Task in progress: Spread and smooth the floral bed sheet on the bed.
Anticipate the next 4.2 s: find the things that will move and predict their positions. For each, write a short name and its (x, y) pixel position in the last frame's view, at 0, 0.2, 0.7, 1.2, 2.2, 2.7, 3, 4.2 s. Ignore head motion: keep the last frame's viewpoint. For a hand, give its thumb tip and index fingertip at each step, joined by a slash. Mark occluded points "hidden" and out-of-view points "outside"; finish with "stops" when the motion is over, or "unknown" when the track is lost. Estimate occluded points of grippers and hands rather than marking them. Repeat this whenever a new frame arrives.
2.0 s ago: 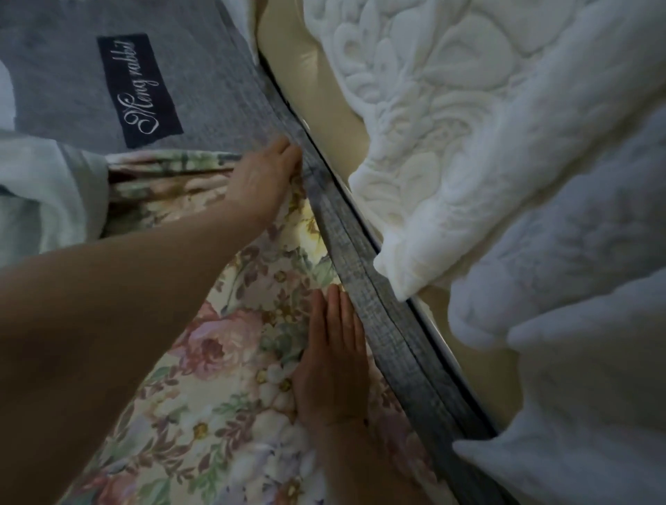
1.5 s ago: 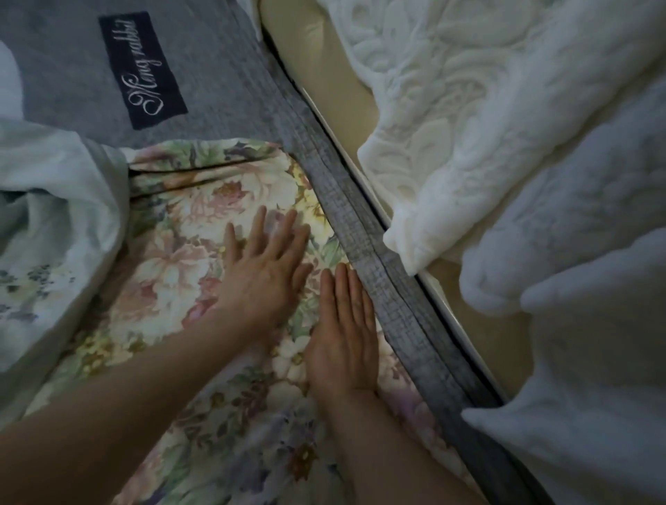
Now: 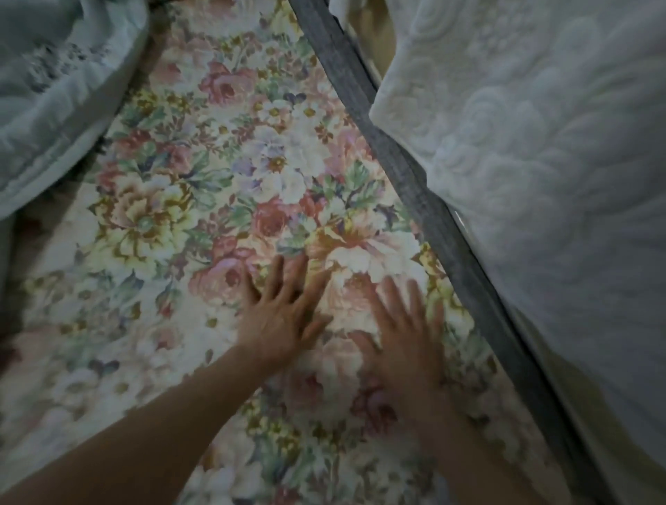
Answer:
white floral bed sheet: (239, 229) (236, 268) (242, 320) (244, 359) (240, 380) outside stops
left hand: (330, 309)/(324, 263) (331, 384)/(321, 327) outside outside outside outside unknown
right hand: (358, 327)/(375, 286) (390, 343)/(411, 303) outside/(404, 447) outside outside outside unknown

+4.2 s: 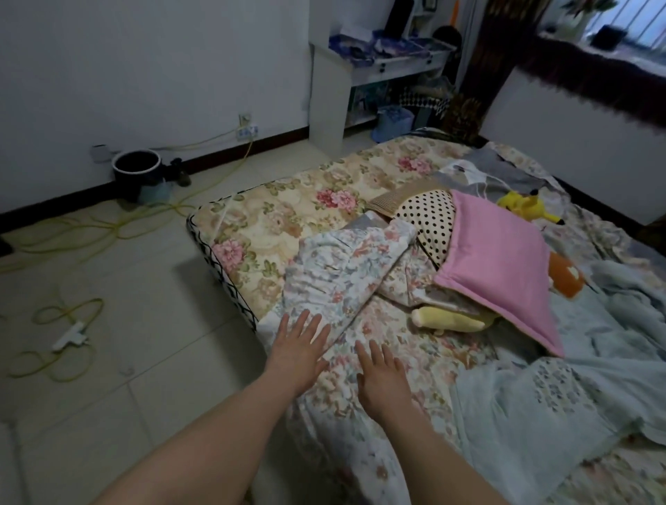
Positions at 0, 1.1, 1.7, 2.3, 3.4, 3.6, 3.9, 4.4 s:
pink pillow: (505, 260) (505, 260) (505, 260) (505, 260) (505, 260) (505, 260) (483, 261) (494, 264)
left hand: (327, 352)/(326, 315) (287, 231)/(297, 212) (310, 212)/(322, 198) (327, 241)/(326, 238) (402, 233)/(414, 220) (421, 241)/(429, 228) (466, 247)/(459, 233) (493, 257)/(508, 244)
right hand: (358, 365)/(358, 334) (308, 248)/(320, 233) (327, 223)/(338, 209) (350, 224)/(351, 212) (411, 249)/(418, 237) (431, 256)/(435, 246) (469, 262)/(489, 249) (501, 260)/(528, 262)

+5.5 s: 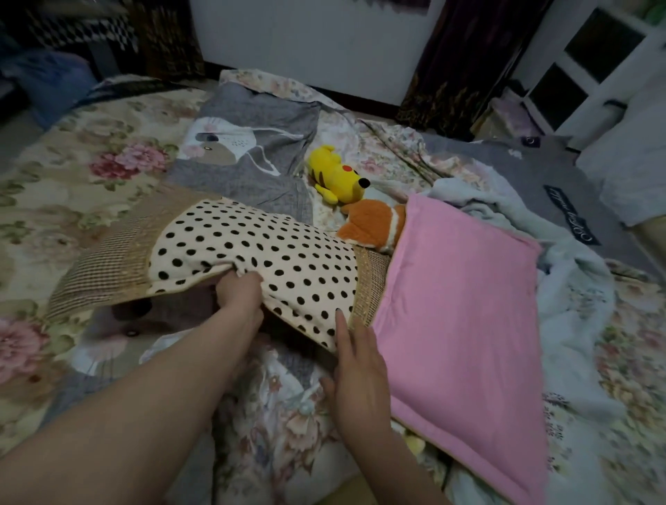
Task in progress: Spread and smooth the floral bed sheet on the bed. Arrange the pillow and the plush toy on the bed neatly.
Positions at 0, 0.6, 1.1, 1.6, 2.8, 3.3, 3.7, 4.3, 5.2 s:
white floral bed sheet: (281, 427) (281, 427) (281, 427) (281, 427) (181, 463) outside outside outside outside
gray rabbit-print sheet: (250, 156) (250, 156) (250, 156) (250, 156) (250, 156) (250, 156) (250, 156) (250, 156) (167, 435)
polka-dot pillow with woven ends: (245, 255) (178, 190) (344, 120) (592, 170) (461, 322) stops
left hand: (262, 278)/(256, 269) (203, 169)/(205, 172) (395, 134)/outside outside (164, 500)/(160, 467) (96, 453)/(71, 417) outside outside/(220, 498) outside
right hand: (326, 365)/(347, 305) (282, 293)/(256, 235) (531, 158)/(491, 59) unknown

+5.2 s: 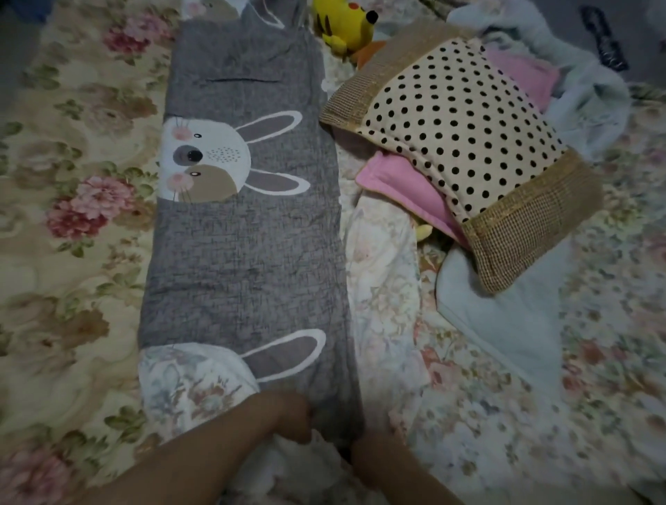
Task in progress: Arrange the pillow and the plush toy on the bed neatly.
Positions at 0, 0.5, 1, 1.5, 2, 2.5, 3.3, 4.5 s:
white floral bed sheet: (406, 312) (336, 292) stops
gray rabbit-print sheet: (245, 219) (251, 233) (232, 185) (234, 182) (230, 173) (209, 160) (93, 244) (112, 284)
left hand: (308, 432)/(293, 427) (303, 439)/(296, 446) (272, 393)/(269, 391) (286, 402)/(286, 408) (273, 391)/(302, 389) (105, 354)/(150, 360) outside outside
right hand: (354, 436)/(358, 418) (327, 423)/(330, 428) outside/(281, 433) outside/(333, 490) outside outside outside outside

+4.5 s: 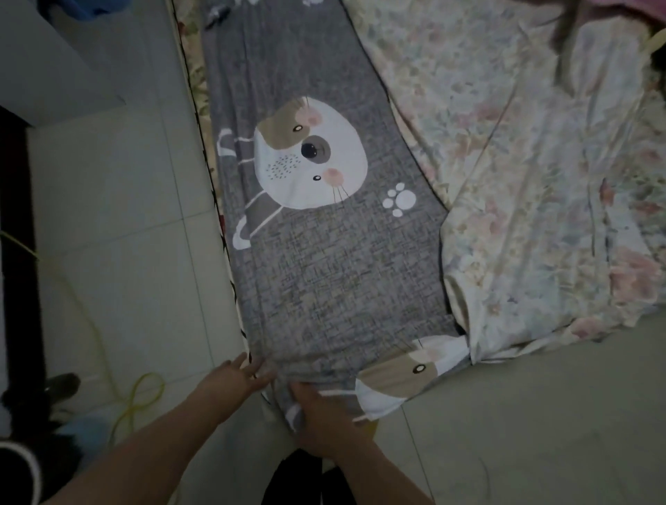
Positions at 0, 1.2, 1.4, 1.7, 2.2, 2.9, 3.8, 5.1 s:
gray rabbit-print sheet: (323, 208) (316, 158) stops
left hand: (210, 433)/(251, 383) (188, 285)/(247, 275) (188, 286)/(250, 273) (170, 258)/(237, 255) (165, 211)/(227, 219) (179, 225)/(237, 231) (162, 185)/(223, 189) (236, 153)/(247, 167)
right hand: (296, 416)/(294, 378) (193, 395)/(237, 323) (227, 402)/(259, 330) (250, 393)/(273, 310) (216, 363)/(248, 272) (209, 352)/(254, 277) (209, 319)/(252, 253) (238, 221)/(259, 208)

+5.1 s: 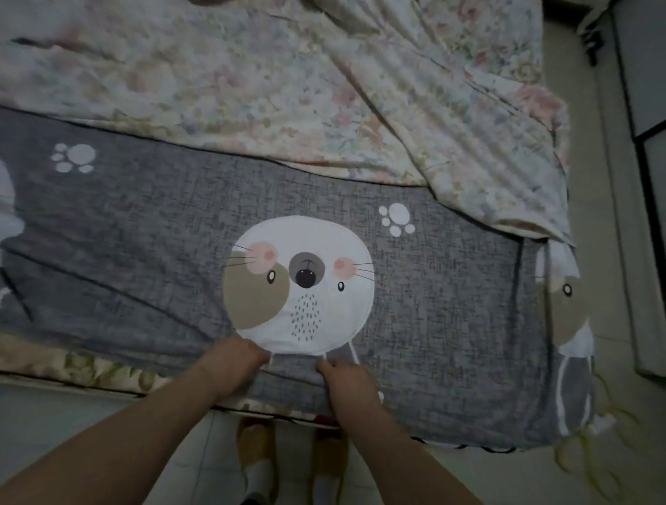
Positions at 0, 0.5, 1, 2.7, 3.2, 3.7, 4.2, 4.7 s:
white floral bed sheet: (333, 89) (333, 89) (333, 89) (407, 74) (448, 67) (450, 51) (504, 69) (504, 69)
gray rabbit-print sheet: (297, 276) (341, 266) (395, 253) (517, 219) (504, 224) (504, 224) (488, 223) (526, 249)

